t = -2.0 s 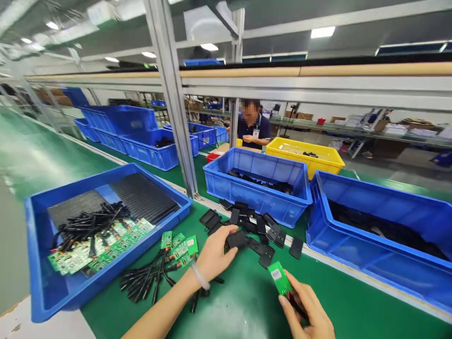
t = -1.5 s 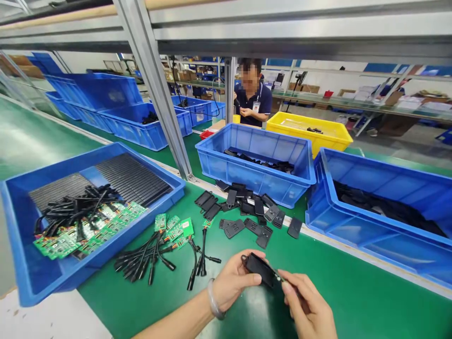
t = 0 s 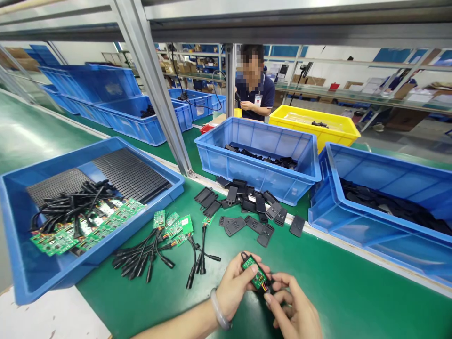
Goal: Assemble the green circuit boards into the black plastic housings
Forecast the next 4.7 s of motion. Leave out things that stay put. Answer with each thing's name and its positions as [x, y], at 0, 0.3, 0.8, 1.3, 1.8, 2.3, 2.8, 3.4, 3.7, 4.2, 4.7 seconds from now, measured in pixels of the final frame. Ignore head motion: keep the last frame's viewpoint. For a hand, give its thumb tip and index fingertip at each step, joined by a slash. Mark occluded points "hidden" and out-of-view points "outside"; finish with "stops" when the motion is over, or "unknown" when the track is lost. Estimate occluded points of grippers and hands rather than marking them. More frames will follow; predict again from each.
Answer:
black plastic housing base: [254, 271] [257, 278] [254, 272] [254, 274] [255, 276] [260, 282] [257, 269] [255, 266] [260, 278] [261, 284] [297, 266]
black plastic housing cover: [297, 226] [297, 226] [297, 226] [297, 226] [297, 226] [297, 226] [297, 226] [289, 253] [268, 280] [264, 281] [297, 263]
left hand: [259, 264]/[259, 261] [265, 275]/[263, 268] [256, 265]/[255, 261] [256, 264]/[254, 261] [256, 269]/[255, 266] [268, 277]/[262, 283] [270, 288]/[261, 260] [270, 284]/[264, 262] [280, 317]/[278, 283] [272, 304]/[278, 276] [232, 254]/[242, 238]
right hand: [268, 292]/[270, 277] [266, 286]/[261, 271] [260, 295]/[265, 302] [264, 292]/[267, 314] [262, 286]/[269, 312] [273, 288]/[269, 288] [288, 258]/[287, 248] [298, 246]/[297, 243] [279, 268]/[279, 266] [277, 267]/[266, 268] [294, 271]/[301, 252]

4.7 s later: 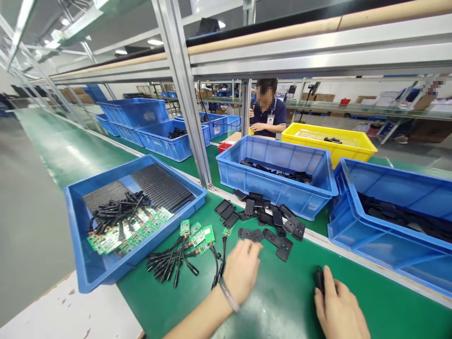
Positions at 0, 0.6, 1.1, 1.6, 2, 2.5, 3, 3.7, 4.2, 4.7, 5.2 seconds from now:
black plastic housing base: [320, 282] [367, 299] stops
black plastic housing cover: [320, 279] [367, 297] stops
green circuit board with cables: [227, 232] [282, 274] [277, 277] [281, 277] [277, 278] [269, 279] [268, 278] [250, 252] [259, 255] [276, 278] hidden
black plastic housing base: [231, 219] [231, 219] [239, 230] [276, 273] [278, 274] [272, 276] [272, 276] [250, 252] [257, 255] [278, 282] [286, 291]
black plastic housing cover: hidden hidden hidden [257, 236] [257, 236] [257, 236] [257, 236] [271, 237] [276, 249] [287, 284] [288, 289]
left hand: [253, 264]/[262, 249] [248, 249]/[250, 238] [242, 235]/[241, 223] [284, 281]/[284, 269] [286, 288]/[283, 262] [278, 269]/[276, 266] [275, 267]/[273, 265] [256, 246]/[255, 248] [272, 265]/[265, 249] [299, 322]/[294, 287] [297, 315]/[298, 282]
right hand: [317, 288]/[323, 269] [280, 291]/[269, 275] [290, 297]/[290, 280] [294, 304]/[290, 281] [293, 303]/[285, 281] [282, 303]/[285, 302] [281, 294]/[278, 313] [276, 245]/[272, 236] [278, 252]/[272, 248] [294, 282]/[296, 271] [298, 281]/[288, 284]

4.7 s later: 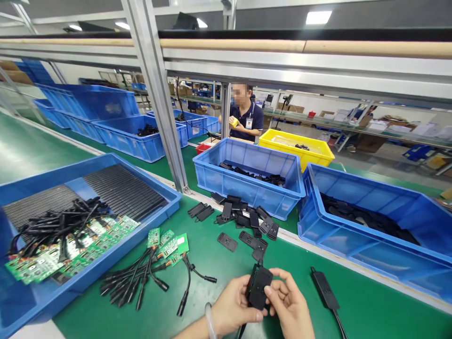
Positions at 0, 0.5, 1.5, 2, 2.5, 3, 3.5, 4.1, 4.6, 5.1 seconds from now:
black plastic housing base: [253, 285] [260, 294] [313, 285] stops
black plastic housing cover: [261, 287] [262, 292] [313, 283] stops
green circuit board with cables: [179, 245] [179, 245] [175, 245] [218, 255] [275, 268] [256, 278] [248, 280] [251, 278] [254, 280] [249, 281]
black plastic housing base: [204, 214] [204, 214] [204, 214] [204, 214] [238, 245] [252, 277] [246, 278] stops
left hand: [271, 322]/[268, 288] [271, 316]/[272, 282] [192, 259]/[185, 248] [216, 234]/[217, 230] [236, 253]/[240, 241] [257, 287]/[256, 264] [252, 271]/[252, 268] [255, 277]/[252, 257] [258, 284]/[254, 259] [252, 273]/[253, 269]
right hand: [268, 283]/[270, 271] [271, 282]/[263, 285] unknown

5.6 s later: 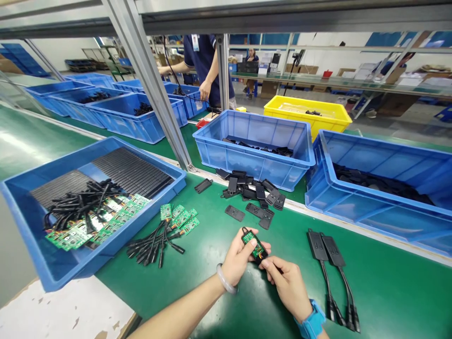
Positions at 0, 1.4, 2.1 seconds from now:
black plastic housing cover: [266, 219] [265, 248] [262, 250]
left hand: [257, 238]/[256, 233] [268, 264]/[264, 239] [271, 271]/[270, 253]
right hand: [263, 259]/[260, 272] [272, 244]/[270, 234] [269, 246]/[271, 241]

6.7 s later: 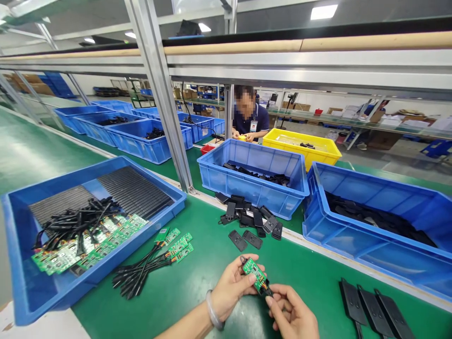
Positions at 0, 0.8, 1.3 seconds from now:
green circuit board with cables: [255, 274] [251, 277] [254, 284]
left hand: [257, 276]/[255, 259] [255, 270]/[254, 263] [258, 279]/[259, 274]
right hand: [269, 298]/[269, 290] [262, 294]/[265, 279] [255, 296]/[256, 278]

